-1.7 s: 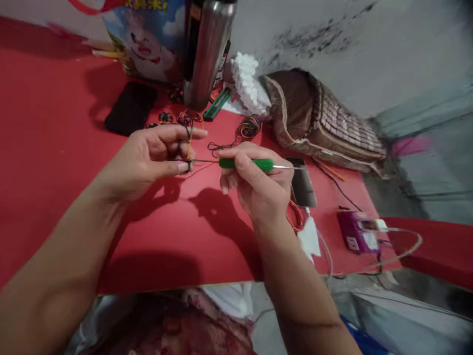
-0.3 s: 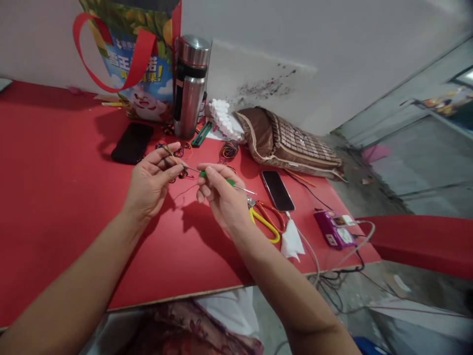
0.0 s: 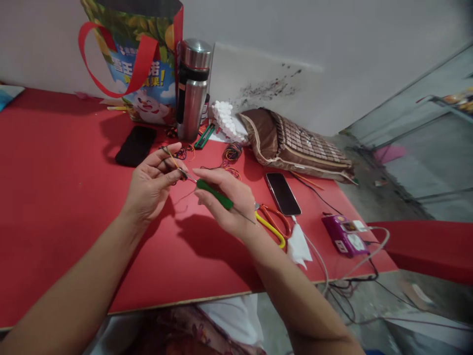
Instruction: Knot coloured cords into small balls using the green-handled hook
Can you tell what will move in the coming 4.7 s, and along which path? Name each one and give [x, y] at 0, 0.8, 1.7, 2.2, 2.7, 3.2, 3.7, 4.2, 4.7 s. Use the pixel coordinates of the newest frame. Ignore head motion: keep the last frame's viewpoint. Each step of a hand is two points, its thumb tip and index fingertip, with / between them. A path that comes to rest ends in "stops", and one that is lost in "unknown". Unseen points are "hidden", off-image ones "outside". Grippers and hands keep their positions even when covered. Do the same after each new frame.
green-handled crochet hook: [214, 194] [232, 186] [224, 185] [231, 197] [231, 201] [230, 191] [229, 205] [221, 210] [231, 188]
coloured cords with small knotted ball: [183, 175] [196, 188] [197, 185] [193, 189] [196, 187] [199, 190] [200, 199] [196, 200] [203, 186]
left hand: [190, 171]/[179, 146] [206, 187]/[199, 160] [204, 185]/[197, 160] [199, 186]/[202, 163] [204, 185]/[199, 155] [206, 188]/[202, 161] [212, 199]/[215, 171] [206, 202]/[214, 177] [208, 189]/[201, 165]
right hand: [193, 189]/[187, 175] [218, 176]/[215, 184] [209, 173]/[209, 180] [211, 182]/[208, 191] [208, 191]/[204, 195] [213, 188]/[210, 183] [204, 197]/[203, 201] [199, 200]/[197, 206] [216, 176]/[214, 178]

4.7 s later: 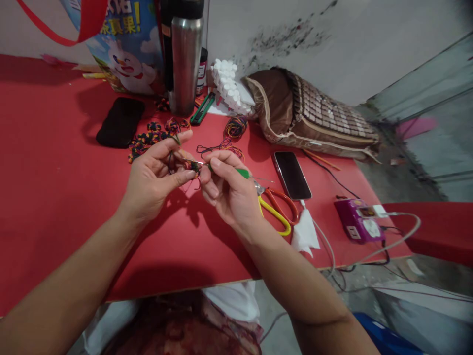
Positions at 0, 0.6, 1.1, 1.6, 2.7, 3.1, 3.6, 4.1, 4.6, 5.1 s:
green-handled crochet hook: [230, 171] [220, 183] [211, 191] [209, 187] [196, 182] [187, 173] [182, 173] [172, 199] [169, 197] [191, 178]
coloured cords with small knotted ball: [195, 169] [190, 169] [185, 171] [189, 169] [181, 160] [172, 158] [170, 158] [175, 166] [173, 166] [177, 163]
left hand: [201, 173]/[192, 142] [197, 166]/[184, 139] [202, 170]/[184, 134] [197, 170]/[182, 136] [186, 157]/[180, 137] [177, 145]/[170, 127] [177, 148]/[168, 128] [183, 161]/[182, 135] [174, 160]/[178, 137] [186, 153]/[175, 139]
right hand: [211, 156]/[210, 159] [189, 174]/[195, 168] [190, 187]/[178, 178] [188, 183]/[182, 164] [171, 186]/[190, 140] [175, 189]/[184, 195] [178, 191]/[186, 203] [183, 181]/[182, 189] [182, 180]/[184, 189] [169, 200]/[181, 181]

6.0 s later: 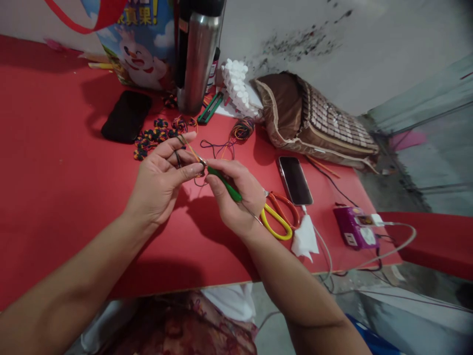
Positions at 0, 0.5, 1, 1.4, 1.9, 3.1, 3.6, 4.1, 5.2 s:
green-handled crochet hook: [225, 184] [227, 179] [230, 184] [228, 178] [227, 184] [227, 177] [230, 178] [229, 181] [248, 176]
coloured cords with small knotted ball: [202, 168] [202, 168] [201, 169] [200, 167] [202, 169] [194, 161] [192, 159] [185, 159] [181, 161]
left hand: [211, 168]/[196, 140] [204, 164]/[193, 138] [206, 167]/[195, 135] [204, 164]/[191, 136] [213, 166]/[197, 140] [200, 161]/[191, 135] [200, 160]/[190, 131] [194, 160]/[189, 131] [187, 163]/[190, 133]
right hand: [206, 179]/[203, 163] [211, 173]/[205, 159] [217, 173]/[203, 163] [214, 168]/[202, 161] [210, 174]/[196, 168] [214, 173]/[206, 160] [216, 174]/[208, 159] [215, 177]/[205, 163] [235, 166]/[226, 159]

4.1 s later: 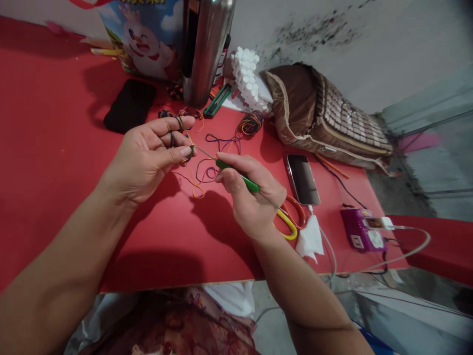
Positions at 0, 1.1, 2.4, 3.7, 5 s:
green-handled crochet hook: [238, 177] [259, 172] [247, 177] [240, 181] [245, 178]
coloured cords with small knotted ball: [191, 152] [187, 154] [193, 157] [193, 163] [198, 153]
left hand: [201, 153]/[196, 122] [193, 156]/[197, 125] [202, 162]/[205, 129] [191, 159]/[201, 150] [203, 157]/[208, 107]
right hand: [223, 172]/[213, 157] [245, 160]/[235, 153] [229, 166]/[223, 159] [220, 168]/[213, 172] [225, 170]/[219, 159]

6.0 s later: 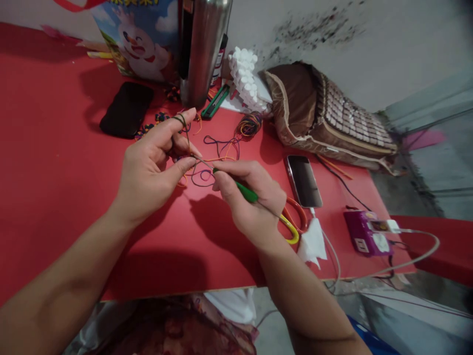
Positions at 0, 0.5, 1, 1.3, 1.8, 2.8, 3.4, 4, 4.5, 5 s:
green-handled crochet hook: [236, 185] [249, 180] [249, 180] [249, 179] [249, 180] [249, 184] [246, 170] [248, 175] [246, 173] [248, 171]
left hand: [201, 161]/[205, 127] [195, 161]/[201, 123] [196, 159]/[200, 124] [196, 160]/[200, 123] [197, 157]/[199, 120] [199, 154]/[197, 121] [200, 159]/[200, 123] [202, 154]/[199, 119] [201, 157]/[200, 122] [201, 160]/[204, 126]
right hand: [214, 176]/[209, 168] [226, 166]/[223, 163] [226, 168]/[223, 164] [225, 168]/[222, 163] [227, 169]/[225, 162] [219, 173]/[215, 166] [232, 157]/[227, 159] [225, 170]/[224, 159] [228, 162]/[223, 158] [229, 166]/[228, 158]

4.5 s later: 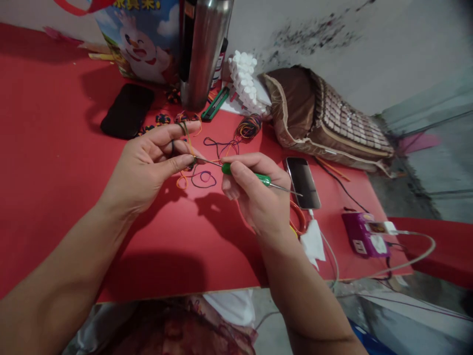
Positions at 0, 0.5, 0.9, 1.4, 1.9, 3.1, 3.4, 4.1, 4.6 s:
green-handled crochet hook: [246, 175] [248, 173] [239, 171] [238, 171] [233, 171] [228, 187] [231, 189] [239, 186] [253, 187]
coloured cords with small knotted ball: [193, 161] [195, 163] [197, 165] [198, 165] [202, 166] [209, 170] [208, 169] [202, 173] [191, 175]
left hand: [202, 159]/[200, 124] [201, 162]/[204, 128] [204, 164]/[201, 124] [205, 160]/[202, 126] [208, 164]/[211, 129] [220, 175]/[209, 137] [218, 175]/[209, 132] [212, 172]/[208, 133] [200, 177]/[209, 146]
right hand: [228, 164]/[223, 160] [229, 167]/[228, 160] [233, 158]/[223, 160] [234, 156]/[225, 158] [233, 155]/[222, 157] [214, 173]/[208, 164] [217, 177]/[207, 165] [224, 175]/[219, 166] [239, 171]/[229, 170]

